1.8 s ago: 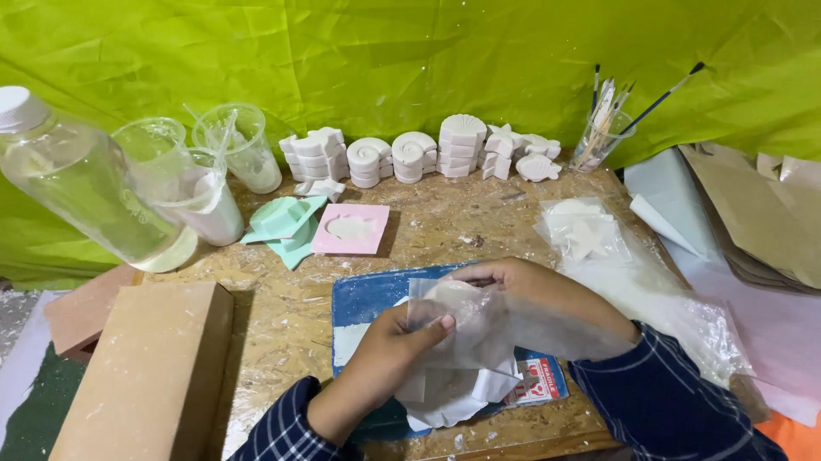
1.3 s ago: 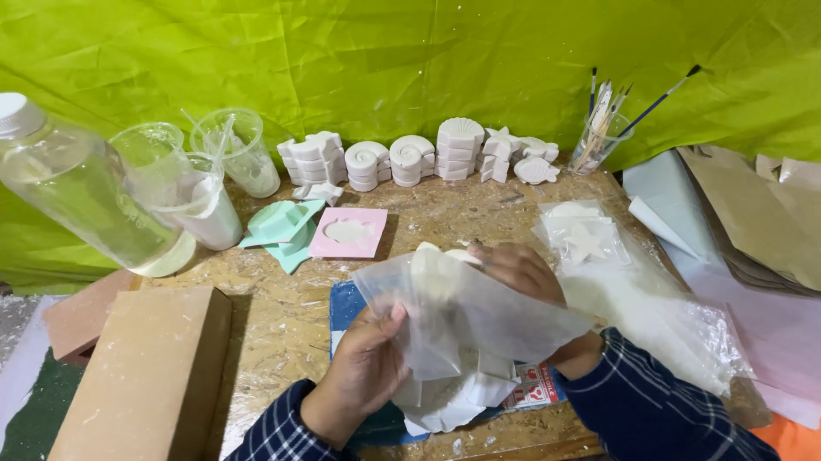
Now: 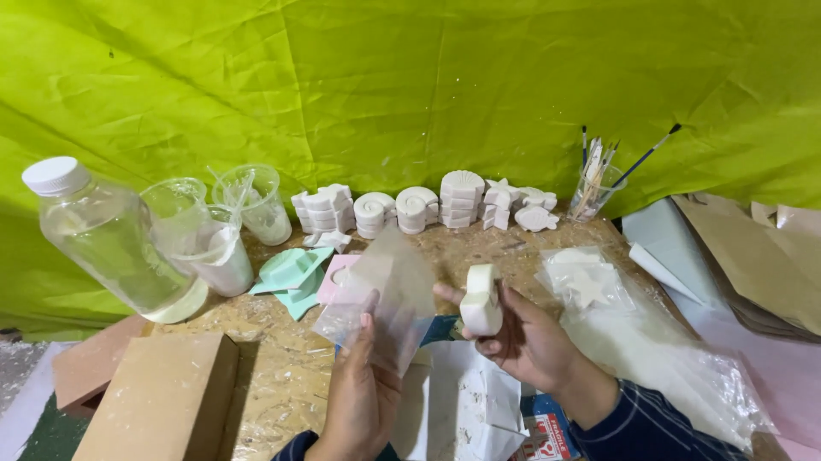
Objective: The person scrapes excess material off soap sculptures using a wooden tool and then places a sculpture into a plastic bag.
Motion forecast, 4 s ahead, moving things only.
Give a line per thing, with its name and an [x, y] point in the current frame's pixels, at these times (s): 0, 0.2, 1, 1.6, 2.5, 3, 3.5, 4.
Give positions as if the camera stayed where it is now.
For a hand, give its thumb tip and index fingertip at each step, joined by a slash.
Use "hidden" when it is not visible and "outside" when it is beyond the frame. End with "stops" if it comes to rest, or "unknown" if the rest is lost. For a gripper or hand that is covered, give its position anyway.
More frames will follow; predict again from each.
white spiral shell soap sculpture: [481, 301] [456, 325] [487, 388] [494, 398] [503, 363] [510, 368] [515, 384] [516, 390]
clear plastic bag: [378, 301] [377, 315] [421, 364] [428, 382] [453, 390] [454, 391] [452, 402] [451, 407]
left hand: [365, 317]/[376, 289] [369, 316]/[376, 286] [361, 296]/[410, 295] [426, 340]/[408, 322] [422, 341]/[416, 333] [426, 346]/[424, 348] [429, 350]/[409, 331] [428, 347]/[433, 347]
right hand: [500, 281]/[463, 279] [478, 302]/[447, 301] [472, 365]/[460, 371] [474, 376]/[468, 385] [490, 341]/[473, 339] [497, 347]/[482, 352] [498, 368]/[488, 368] [497, 376]/[490, 377]

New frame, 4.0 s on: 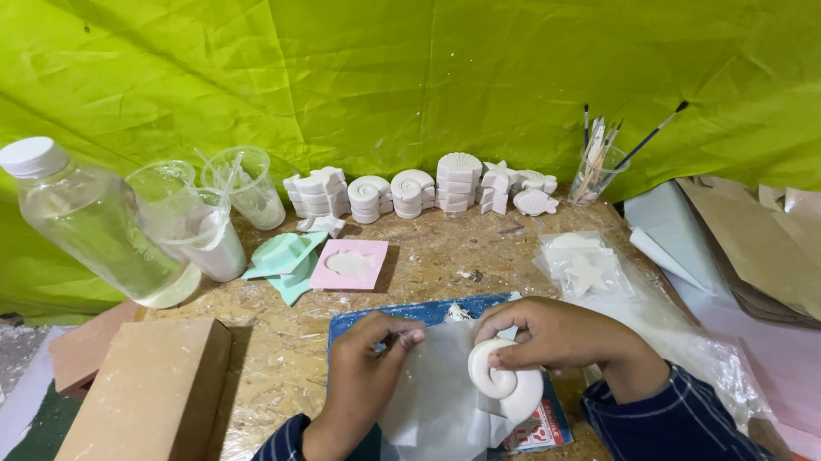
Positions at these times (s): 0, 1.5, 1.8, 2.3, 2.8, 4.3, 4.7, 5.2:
white spiral shell soap sculpture: [505, 378] [472, 324] [484, 314] [486, 290] [475, 307] [467, 357] [463, 358] [422, 309]
clear plastic bag: [439, 394] [447, 410] [447, 410] [447, 412] [445, 415] [437, 423] [436, 423] [444, 402]
left hand: [417, 334]/[422, 334] [426, 347]/[437, 341] [428, 346]/[435, 341] [425, 347]/[435, 344] [430, 349]/[438, 348] [431, 340]/[429, 343] [438, 344]/[430, 303] [414, 323]/[399, 286]
right hand: [486, 363]/[480, 365] [473, 320]/[458, 299] [493, 293]/[475, 285] [494, 277]/[488, 262] [478, 303]/[471, 277] [455, 350]/[444, 329] [445, 348]/[445, 317] [450, 324]/[443, 285]

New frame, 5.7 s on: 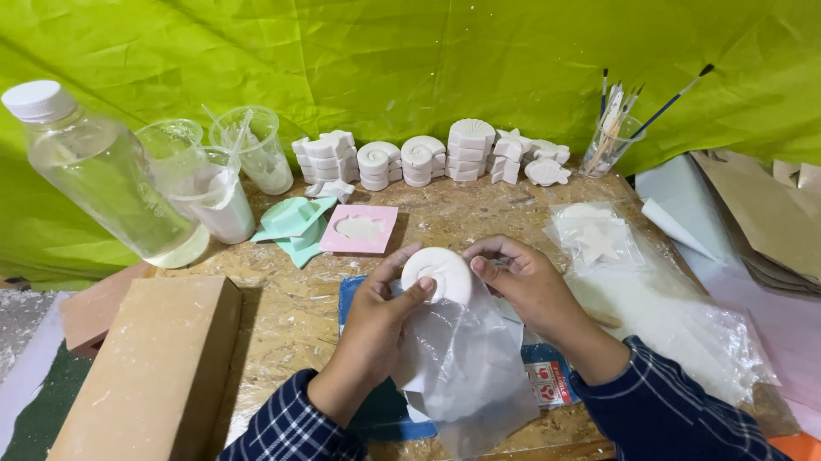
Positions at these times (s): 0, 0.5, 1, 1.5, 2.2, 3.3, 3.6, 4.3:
white spiral shell soap sculpture: [437, 277] [447, 287] [456, 280] [449, 326] [461, 311] [458, 317] [460, 313] [441, 326]
clear plastic bag: [468, 361] [475, 362] [465, 357] [436, 369] [461, 361] [449, 361] [466, 355] [442, 363]
left hand: [431, 282]/[420, 245] [436, 285]/[435, 254] [415, 266]/[419, 250] [421, 273]/[424, 281] [431, 275]/[459, 285] [458, 311]/[465, 296] [450, 297]/[453, 276] [414, 266]/[437, 281]
right hand: [471, 263]/[463, 257] [475, 264]/[475, 252] [461, 281]/[453, 246] [454, 312]/[437, 290] [477, 258]/[466, 282] [486, 259]/[482, 273] [491, 243]/[478, 217] [453, 326]/[438, 297]

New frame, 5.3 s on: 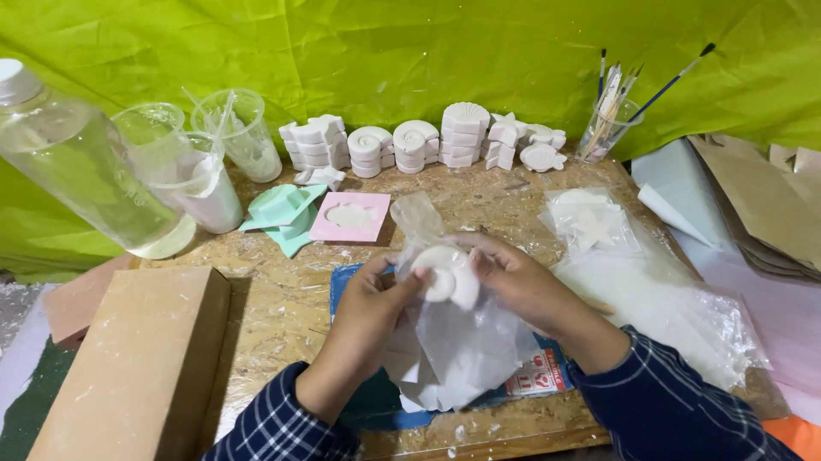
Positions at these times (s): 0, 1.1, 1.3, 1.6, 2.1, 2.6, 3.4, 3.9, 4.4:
white spiral shell soap sculpture: [445, 277] [450, 315] [452, 320] [444, 293] [437, 324] [451, 271] [454, 296] [462, 311] [454, 297]
clear plastic bag: [449, 305] [452, 319] [457, 321] [445, 292] [438, 306] [457, 249] [451, 238] [486, 253] [479, 223]
left hand: [425, 272]/[427, 263] [428, 270]/[451, 280] [428, 270]/[452, 281] [401, 252]/[431, 250] [406, 257]/[416, 245] [461, 285]/[440, 264] [458, 309]/[462, 288] [470, 333]/[472, 299] [457, 318]/[458, 275]
right hand: [468, 255]/[446, 239] [454, 277]/[451, 286] [453, 279]/[448, 285] [465, 262]/[457, 227] [440, 300]/[429, 289] [464, 248]/[462, 241] [571, 235]/[575, 171] [546, 238]/[527, 248] [556, 217]/[555, 198]

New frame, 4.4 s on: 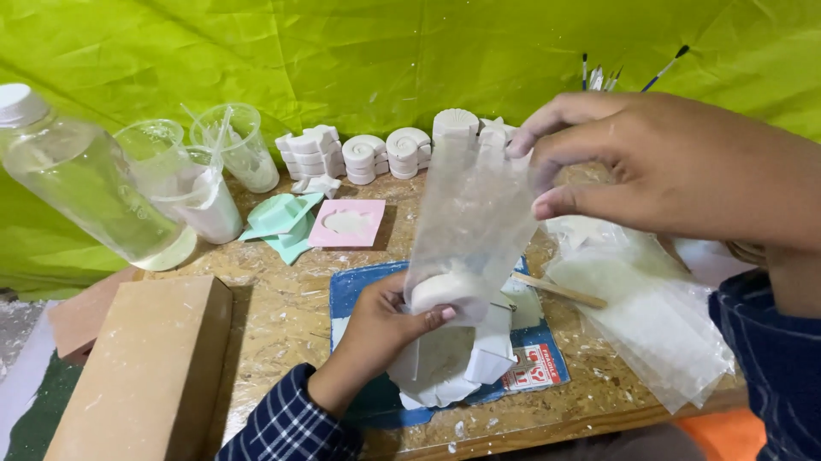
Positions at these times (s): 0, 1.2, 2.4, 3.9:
white spiral shell soap sculpture: [449, 296] [412, 284] [441, 313] [441, 311]
clear plastic bag: [470, 224] [406, 205] [447, 265] [438, 254]
left hand: [451, 315]/[452, 275] [364, 270]/[391, 256] [406, 286]/[420, 294] [393, 258]/[418, 268]
right hand: [538, 215]/[538, 198] [470, 236]/[592, 96] [465, 289]/[444, 274] [477, 266]/[466, 249]

